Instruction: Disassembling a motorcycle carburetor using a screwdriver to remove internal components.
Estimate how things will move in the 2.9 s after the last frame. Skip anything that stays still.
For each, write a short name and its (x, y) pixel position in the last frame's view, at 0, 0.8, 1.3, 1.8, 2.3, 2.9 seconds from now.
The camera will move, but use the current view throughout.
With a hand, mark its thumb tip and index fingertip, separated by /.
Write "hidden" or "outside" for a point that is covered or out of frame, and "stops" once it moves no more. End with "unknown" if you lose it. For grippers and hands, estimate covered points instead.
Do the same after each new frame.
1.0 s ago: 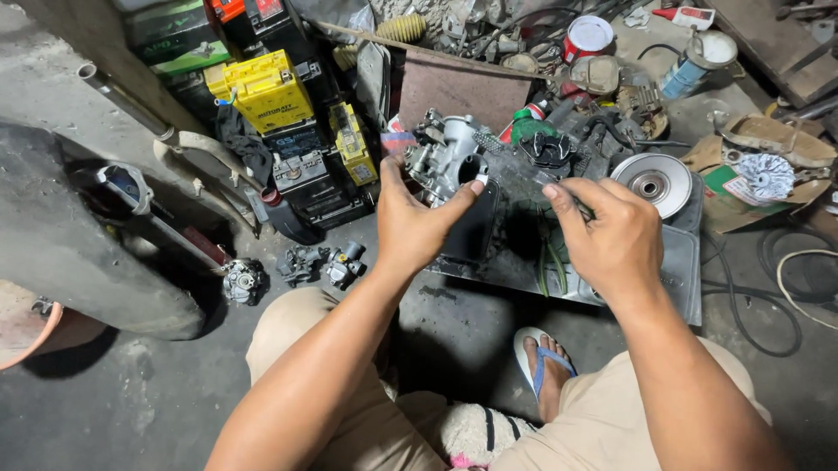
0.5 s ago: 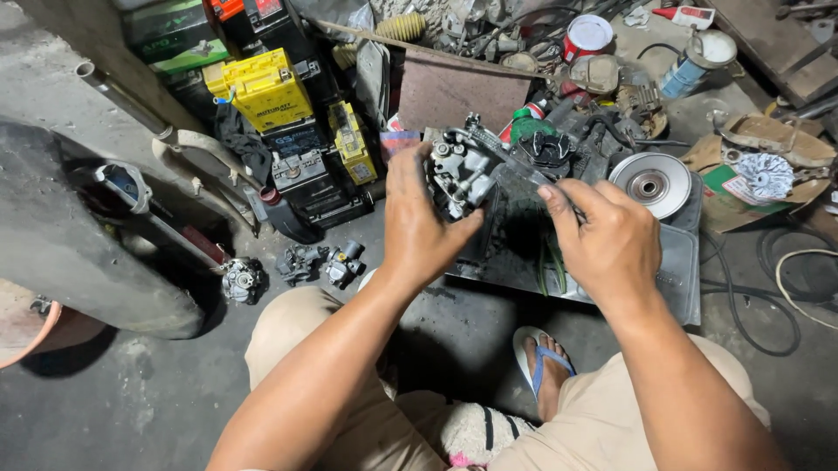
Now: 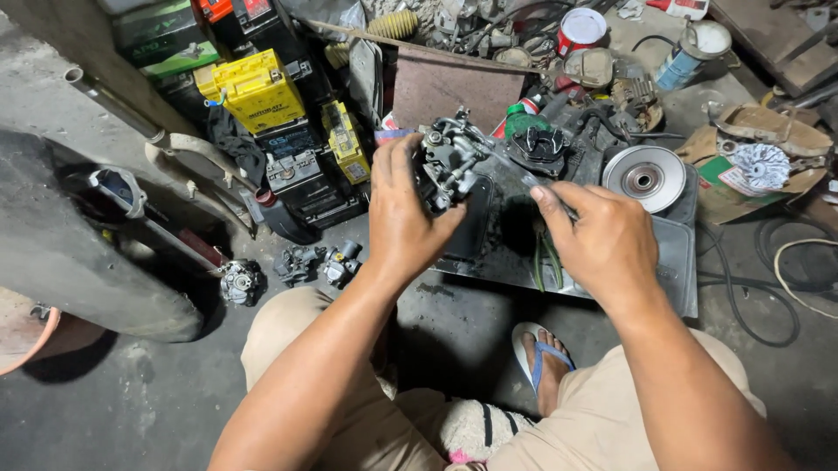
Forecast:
silver metal carburetor: (449, 160) (433, 152) (424, 143) (448, 168) (470, 174) (425, 145)
left hand: (457, 209)/(419, 136) (459, 176)/(402, 148) (437, 154)/(415, 172) (480, 202)/(420, 150) (469, 222)/(458, 143) (448, 174)/(394, 136)
right hand: (543, 191)/(546, 193) (538, 195)/(545, 195) (550, 190)/(556, 197) (538, 192)/(543, 195) (552, 196)/(557, 197) (558, 190)/(568, 194)

